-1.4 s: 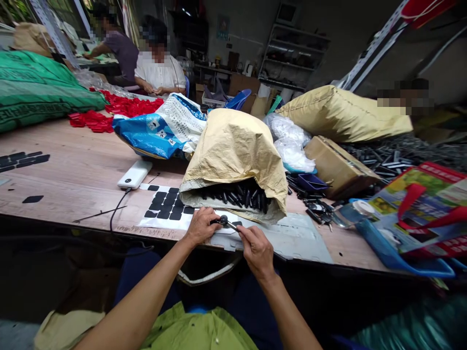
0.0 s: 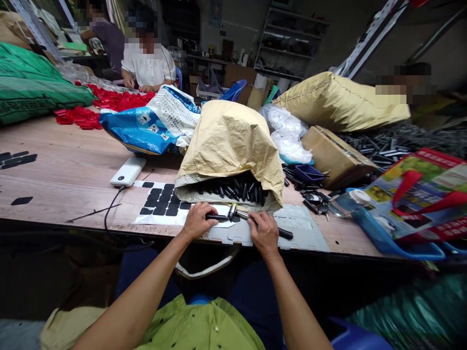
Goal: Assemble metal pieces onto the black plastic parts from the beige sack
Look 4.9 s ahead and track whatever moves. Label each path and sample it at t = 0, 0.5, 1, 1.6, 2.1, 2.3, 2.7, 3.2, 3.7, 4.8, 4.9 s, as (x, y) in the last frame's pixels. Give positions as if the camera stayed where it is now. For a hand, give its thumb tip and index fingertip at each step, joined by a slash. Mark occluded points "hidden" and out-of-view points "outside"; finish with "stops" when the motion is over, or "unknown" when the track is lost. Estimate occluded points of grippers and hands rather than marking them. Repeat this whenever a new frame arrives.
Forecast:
black plastic part: (215, 217) (214, 217) (215, 218) (218, 215) (217, 214) (217, 215) (217, 215) (207, 257) hidden hidden hidden
left hand: (216, 220)/(217, 216) (215, 220)/(216, 215) (216, 220)/(216, 216) (216, 212)/(216, 218) (215, 210)/(213, 221) (215, 210)/(212, 221) (215, 210)/(212, 221) (205, 258)/(204, 260) (211, 220)/(209, 221) (222, 196)/(224, 194) (225, 198)/(225, 197)

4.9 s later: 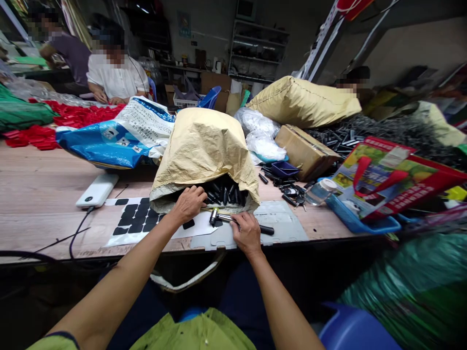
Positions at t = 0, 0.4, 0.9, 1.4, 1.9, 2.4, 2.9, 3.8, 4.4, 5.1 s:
small hammer with black handle: (236, 223) (236, 222) (236, 222) (226, 229) (227, 225) (234, 224) stops
black plastic part: (203, 201) (195, 224) (196, 225) (195, 225) (196, 225) (192, 224) (192, 225) (198, 256) hidden hidden
left hand: (205, 203)/(205, 203) (200, 228)/(201, 222) (200, 228)/(198, 223) (200, 228)/(199, 224) (198, 229)/(198, 223) (192, 228)/(194, 223) (192, 229)/(194, 224) (199, 258)/(201, 253) (177, 270)/(176, 271) (192, 220)/(192, 218)
right hand: (233, 221)/(231, 218) (233, 221)/(230, 218) (231, 220)/(227, 216) (227, 229)/(222, 223) (224, 223)/(221, 218) (230, 221)/(228, 218) stops

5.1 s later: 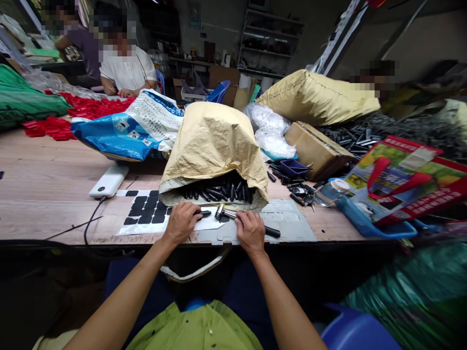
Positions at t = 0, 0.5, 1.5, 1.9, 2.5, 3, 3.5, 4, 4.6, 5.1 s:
small hammer with black handle: (243, 220) (242, 220) (229, 224) (244, 222) stops
black plastic part: (201, 214) (205, 218) (204, 218) (205, 219) (204, 221) (209, 238) hidden hidden hidden hidden
black plastic part: hidden hidden hidden hidden hidden hidden hidden hidden (206, 204) (205, 215)
left hand: (200, 214)/(200, 213) (210, 221)/(209, 216) (209, 223)/(208, 218) (204, 223)/(206, 218) (207, 224)/(207, 219) (208, 239)/(210, 237) (196, 243)/(199, 241) (202, 197)/(206, 194) (204, 207)/(207, 205) (205, 217)/(208, 212)
right hand: (239, 218)/(236, 215) (239, 218)/(236, 213) (227, 222)/(223, 218) (240, 219)/(237, 216) stops

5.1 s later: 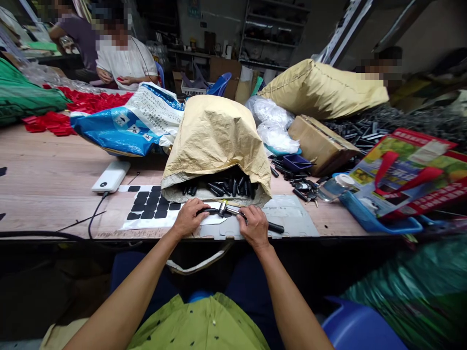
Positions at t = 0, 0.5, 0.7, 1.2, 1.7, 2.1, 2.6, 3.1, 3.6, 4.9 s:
small hammer with black handle: (245, 215) (241, 218) (240, 215) (227, 219) (249, 220) stops
black plastic part: (207, 210) (206, 211) (206, 210) (203, 210) (206, 210) (211, 214) (210, 214) (208, 215) (208, 218) (207, 220)
left hand: (208, 212)/(211, 208) (208, 214)/(210, 209) (208, 214)/(210, 209) (206, 214)/(206, 202) (207, 210)/(210, 209) (208, 212)/(211, 212) (210, 214)/(211, 213) (207, 213)/(207, 217) (207, 213)/(201, 223) (207, 213)/(197, 223)
right hand: (241, 214)/(239, 212) (236, 215)/(230, 209) (237, 214)/(230, 206) (226, 215)/(219, 209) (245, 216)/(241, 213) (215, 219)/(217, 207) (211, 217)/(215, 213) (208, 218)/(213, 218) (204, 221)/(212, 223) (205, 223)/(211, 226)

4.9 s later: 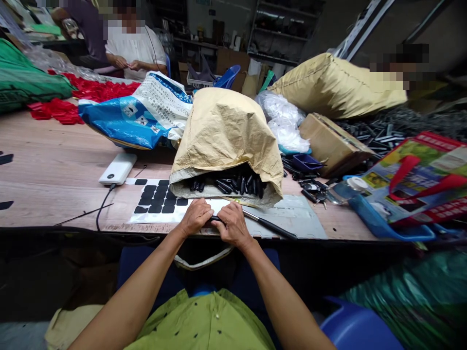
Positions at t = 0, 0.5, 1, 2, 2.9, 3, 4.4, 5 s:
small hammer with black handle: (259, 220) (259, 220) (259, 220) (259, 221) (258, 221) (259, 221) (257, 222) (242, 227)
left hand: (215, 211)/(205, 220) (213, 206)/(211, 217) (215, 206)/(215, 213) (214, 205)/(216, 211) (191, 252)/(188, 259) (193, 255)/(190, 258) (217, 215)/(216, 210) (218, 215)/(216, 210)
right hand: (213, 221)/(219, 224) (219, 215)/(220, 219) (220, 212)/(220, 217) (238, 208)/(236, 209) (239, 213)/(240, 209) (239, 213)/(240, 208) (250, 214)/(248, 214) (234, 218)/(227, 209)

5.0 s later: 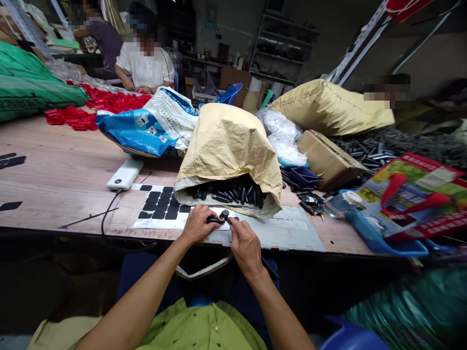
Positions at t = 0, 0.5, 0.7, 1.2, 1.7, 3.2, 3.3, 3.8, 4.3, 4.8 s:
small hammer with black handle: (242, 236) (240, 231) (253, 228) (255, 230) (254, 228) (257, 229) (256, 229) (254, 230) (245, 234) (245, 231)
black plastic part: hidden hidden hidden hidden hidden (203, 196) (210, 211) (215, 220) stops
left hand: (219, 224)/(217, 218) (218, 225)/(216, 218) (216, 221)/(216, 219) (213, 211)/(212, 221) (212, 210)/(211, 222) (206, 198)/(204, 196) (213, 212)/(212, 208) (217, 223)/(217, 218) stops
right hand: (235, 226)/(229, 217) (232, 222)/(227, 214) (244, 218)/(239, 212) (243, 219)/(241, 214) (243, 220)/(242, 214) (244, 221)/(242, 215) (244, 221)/(242, 215) (246, 221)/(241, 214) (239, 225)/(232, 217) (237, 221)/(232, 214)

